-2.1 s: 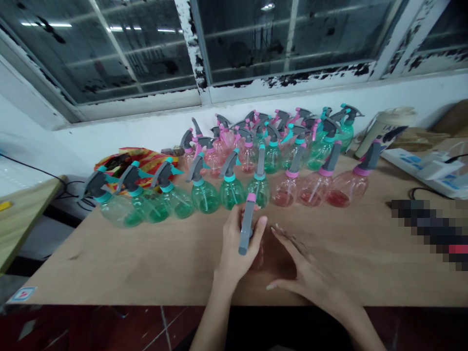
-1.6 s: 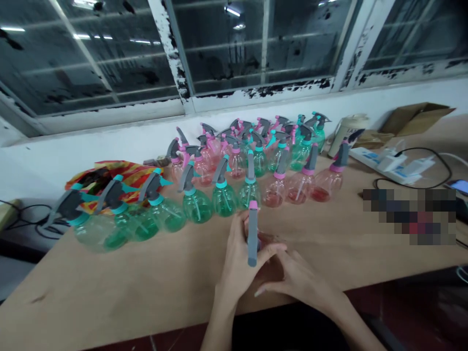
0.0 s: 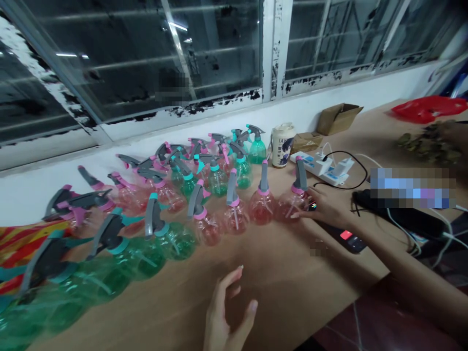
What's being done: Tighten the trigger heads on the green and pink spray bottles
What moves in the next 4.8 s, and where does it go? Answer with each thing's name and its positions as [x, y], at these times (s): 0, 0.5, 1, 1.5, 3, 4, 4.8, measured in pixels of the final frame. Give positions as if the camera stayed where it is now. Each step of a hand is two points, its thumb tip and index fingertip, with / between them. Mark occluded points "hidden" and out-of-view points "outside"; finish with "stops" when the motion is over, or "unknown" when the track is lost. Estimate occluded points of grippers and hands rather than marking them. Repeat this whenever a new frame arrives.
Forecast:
left hand: [246, 298]/[239, 276] [251, 298]/[247, 280] [253, 306]/[248, 289] [246, 304]/[240, 286] outside outside [155, 350]/[140, 301]
right hand: [294, 212]/[295, 196] [312, 213]/[315, 192] [329, 240]/[331, 223] [319, 257]/[313, 242] outside/[189, 334] outside/[204, 327] outside/[158, 329]

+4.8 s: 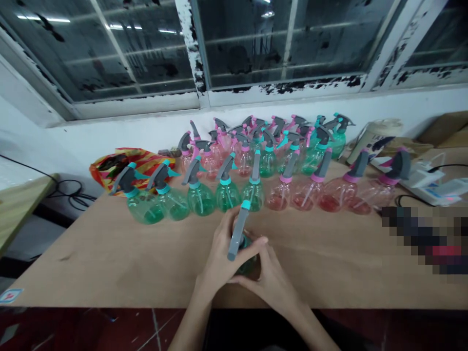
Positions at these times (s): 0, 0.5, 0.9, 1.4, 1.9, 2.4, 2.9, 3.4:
green spray bottle with grey trigger head: [244, 252] [233, 247] [234, 245] [234, 245] [234, 245] [235, 245] [237, 242] [237, 242]
left hand: [259, 237]/[248, 208] [235, 227]/[239, 208] [238, 225]/[242, 206] [237, 226]/[240, 209] [238, 224]/[241, 208] [238, 222]/[239, 217] [239, 219]/[240, 209] [238, 220]/[238, 205]
right hand: [233, 279]/[243, 234] [268, 260]/[270, 227] [273, 260]/[274, 233] stops

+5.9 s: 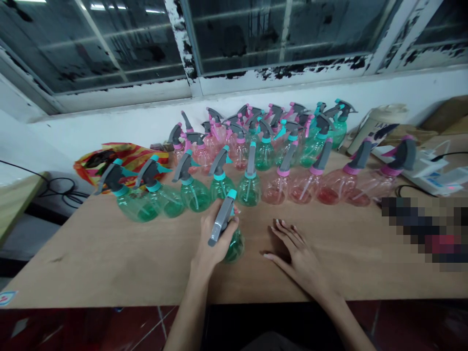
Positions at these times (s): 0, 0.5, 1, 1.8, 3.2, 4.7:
right hand: [269, 255]/[272, 228] [269, 255]/[272, 227] [269, 255]/[271, 229] [273, 252]/[276, 224] [273, 251]/[277, 224] [260, 269]/[265, 238]

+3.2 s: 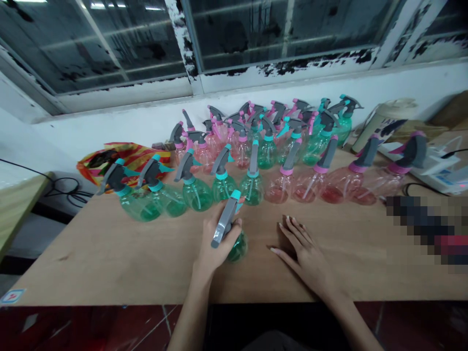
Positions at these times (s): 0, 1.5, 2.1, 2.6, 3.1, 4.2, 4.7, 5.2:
green spray bottle with grey trigger head: [233, 239] [234, 243] [233, 244] [234, 243] [234, 243] [94, 242] [101, 219] [103, 217]
left hand: [239, 220]/[243, 202] [243, 219]/[242, 202] [243, 217]/[245, 207] [246, 218]/[245, 205] [250, 230]/[232, 196] [91, 240]/[91, 232] [97, 217]/[103, 206] [101, 217]/[102, 202]
right hand: [276, 250]/[280, 223] [263, 268]/[268, 237] stops

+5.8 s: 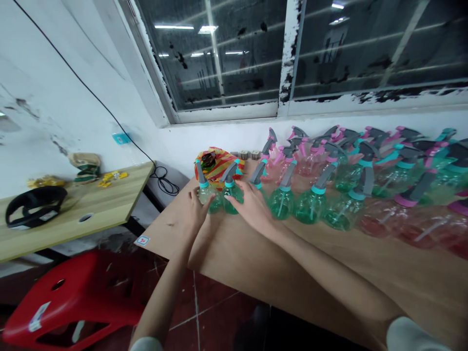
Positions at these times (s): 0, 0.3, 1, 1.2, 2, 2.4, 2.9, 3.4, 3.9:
green spray bottle with grey trigger head: [208, 195] [207, 194] [205, 193] [205, 194] [197, 207] [242, 237] [311, 248] [327, 253] [312, 252]
left hand: [213, 195]/[202, 188] [213, 195]/[201, 188] [210, 199]/[200, 190] [212, 201]/[200, 191] [204, 219]/[194, 211] [259, 253]/[240, 237] [295, 273]/[285, 242] [289, 259]/[279, 235] [304, 270]/[287, 233]
right hand: [228, 197]/[232, 182] [220, 198]/[229, 179] [217, 182]/[228, 169] [217, 180]/[224, 172] [197, 214]/[215, 183] [232, 219]/[236, 200] [315, 220]/[305, 206] [332, 222]/[324, 211] [317, 223]/[313, 207]

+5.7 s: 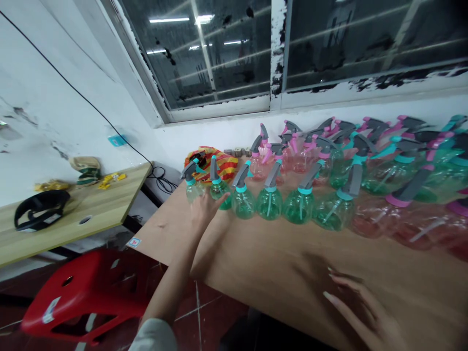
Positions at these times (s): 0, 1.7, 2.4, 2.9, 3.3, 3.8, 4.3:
green spray bottle with grey trigger head: [219, 192] hidden [275, 248] [280, 246] [284, 247] [292, 253] [290, 251]
right hand: [338, 298]/[333, 281] [334, 295]/[334, 282] [346, 290]/[347, 264] stops

